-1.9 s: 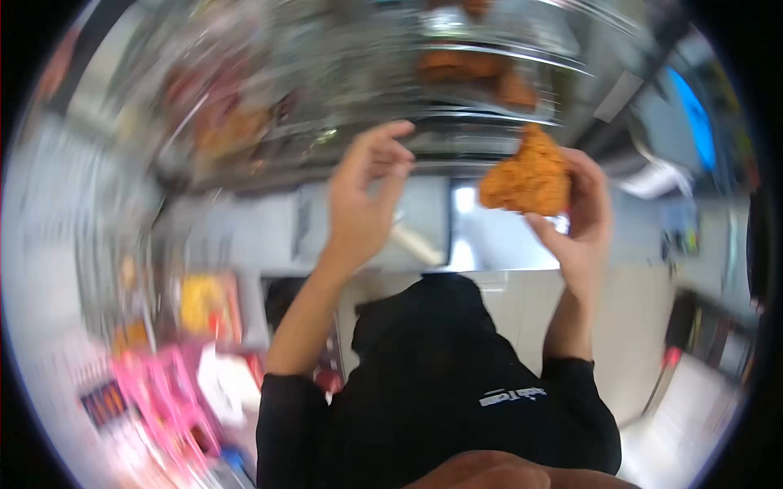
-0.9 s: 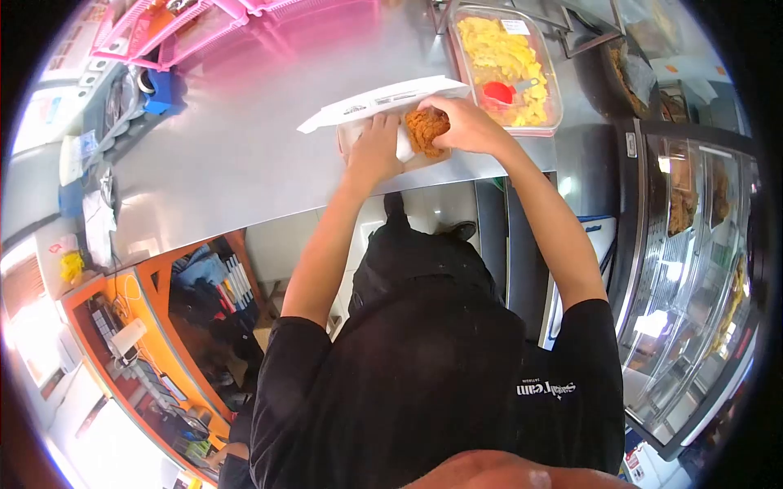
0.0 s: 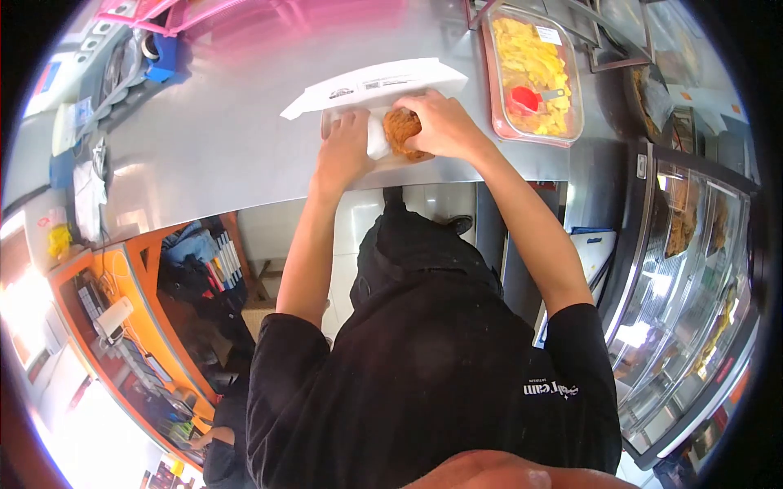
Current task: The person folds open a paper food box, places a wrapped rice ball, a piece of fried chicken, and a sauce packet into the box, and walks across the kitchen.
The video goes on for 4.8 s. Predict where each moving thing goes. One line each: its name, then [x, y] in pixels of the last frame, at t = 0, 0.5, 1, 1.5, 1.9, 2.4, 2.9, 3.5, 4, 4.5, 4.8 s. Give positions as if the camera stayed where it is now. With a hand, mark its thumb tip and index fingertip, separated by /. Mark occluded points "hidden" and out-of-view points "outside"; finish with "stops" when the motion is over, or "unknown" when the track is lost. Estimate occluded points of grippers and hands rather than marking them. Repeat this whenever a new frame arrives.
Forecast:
red and white paper food box: [377, 132] [378, 134] [376, 134] [381, 129] [399, 126] [394, 124] [399, 129] [400, 129] [399, 114] stops
left hand: [366, 152]/[366, 117] [354, 151]/[360, 115] [348, 153]/[367, 112] [347, 152]/[362, 113] [379, 147]/[384, 111] [337, 111]/[341, 126] [348, 111]/[347, 115] [342, 108]/[344, 103] [344, 92]/[348, 88] [300, 139]/[296, 137] [312, 182]/[301, 187]
right hand: [413, 139]/[401, 109] [415, 143]/[406, 113] [411, 144]/[398, 119] [430, 148]/[438, 138] [455, 143]/[458, 135] [483, 244]/[483, 237] [457, 113]/[451, 115] [450, 119]/[448, 116] [467, 112]/[466, 105] [682, 47]/[676, 39] [653, 5]/outside

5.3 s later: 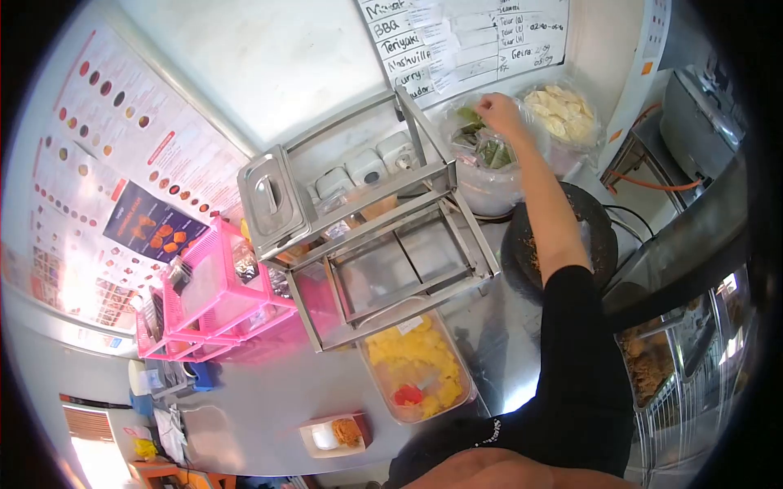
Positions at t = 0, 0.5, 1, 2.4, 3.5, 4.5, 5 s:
clear packet of green sauce: [471, 120] [439, 226] [373, 436] hidden [317, 477] [307, 430] [311, 427]
left hand: [282, 471]/[280, 472] [314, 425]/[292, 407] [364, 440]/[358, 421] [259, 480]/[262, 469] [307, 471]/[309, 471] [331, 461]/[316, 447] [322, 457]/[317, 445]
right hand: [481, 109]/[483, 106] [458, 214]/[462, 219] [376, 444]/[370, 433] [346, 481]/[352, 479] [321, 472]/[323, 465] [315, 429]/[308, 425] [323, 431]/[316, 424]

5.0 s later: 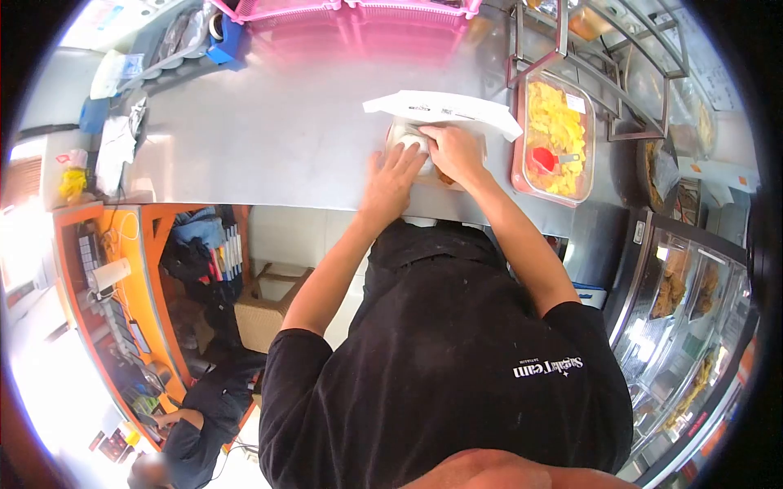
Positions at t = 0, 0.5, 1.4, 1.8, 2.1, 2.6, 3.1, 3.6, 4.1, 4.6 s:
red and white paper food box: [433, 149] [433, 149] [434, 154] [434, 151] [409, 144] [400, 142] stops
white wrapped rice ball: [412, 152] [393, 150] stops
left hand: [404, 181]/[422, 156] [387, 188]/[395, 157] [390, 133]/[386, 139] [390, 134]/[385, 129] [362, 140]/[356, 134] [328, 225]/[322, 220] [267, 292]/[265, 280] outside outside outside
right hand: [434, 143]/[424, 130] [434, 144]/[419, 130] [480, 152]/[478, 157] [476, 150]/[475, 149] [453, 134]/[449, 132] [444, 122]/[438, 120] [464, 114]/[460, 113] [353, 230]/[350, 226] [327, 291]/[326, 287] [351, 286]/[350, 280]

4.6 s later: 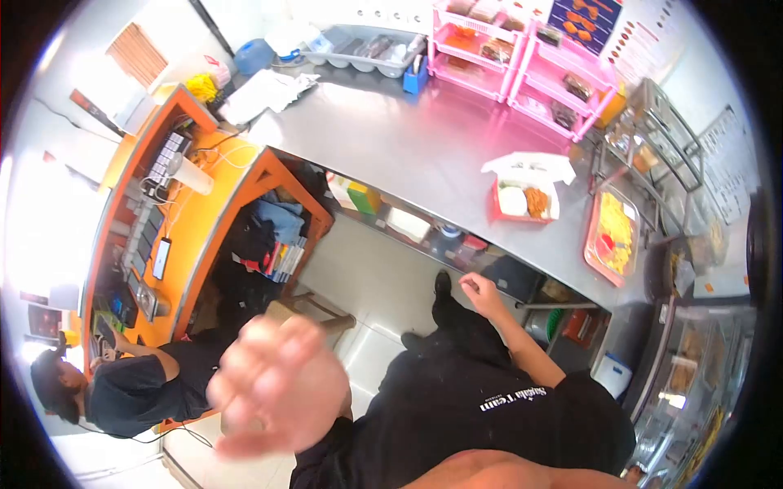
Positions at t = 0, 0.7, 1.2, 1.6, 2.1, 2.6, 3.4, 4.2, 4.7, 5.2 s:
red and white paper food box: [526, 197] [526, 197] [526, 197] [526, 197] [526, 197] [526, 197] [526, 193] [512, 191] stops
small orange and green sachet: hidden hidden [312, 24] [324, 29] [341, 36] [361, 46] hidden hidden hidden hidden
left hand: [215, 458]/[237, 421] [369, 169]/[366, 163] [328, 77]/[327, 68] [337, 38]/[340, 36] [351, 36]/[349, 40] [369, 55]/[371, 61] [481, 193]/[480, 192] [482, 168]/[481, 167] [502, 131]/[503, 121] [485, 153]/[482, 155]
right hand: [464, 285]/[463, 282] [396, 130]/[393, 118] [336, 72]/[322, 81] [333, 99]/[336, 94] [332, 96]/[337, 91] [360, 74]/[365, 73] [528, 212]/[527, 209] [537, 217]/[538, 216] [569, 185]/[577, 178] [556, 199]/[556, 201]

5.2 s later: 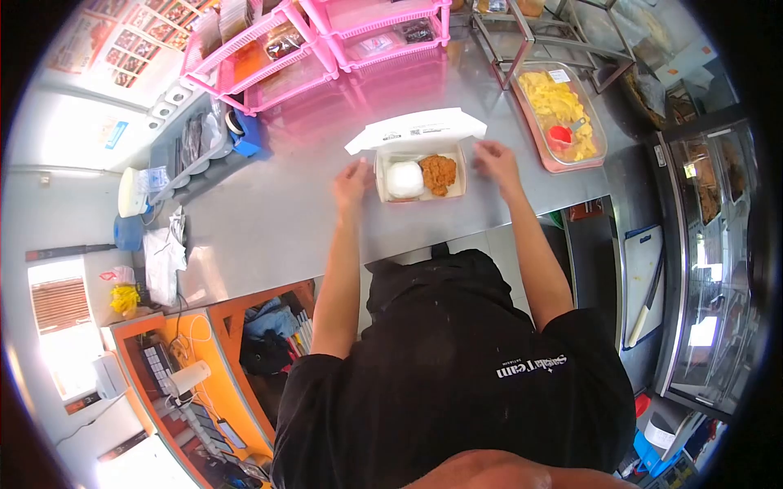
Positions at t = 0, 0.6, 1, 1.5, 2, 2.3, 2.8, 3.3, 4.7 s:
red and white paper food box: [420, 170] [415, 173] [421, 182] [433, 229] hidden hidden hidden hidden hidden
left hand: [366, 162]/[365, 161] [375, 166]/[374, 165] [358, 164]/[366, 164] [499, 250]/[499, 239] [517, 418]/[520, 413] [522, 380]/[523, 374] [547, 483]/[548, 481] outside [594, 476]/[590, 476]
right hand: [477, 146]/[478, 143] [458, 164]/[457, 166] [462, 183]/[464, 184] [482, 366]/[482, 365] [460, 442]/[460, 438] [481, 478]/[482, 476] [456, 477]/[455, 474] outside outside

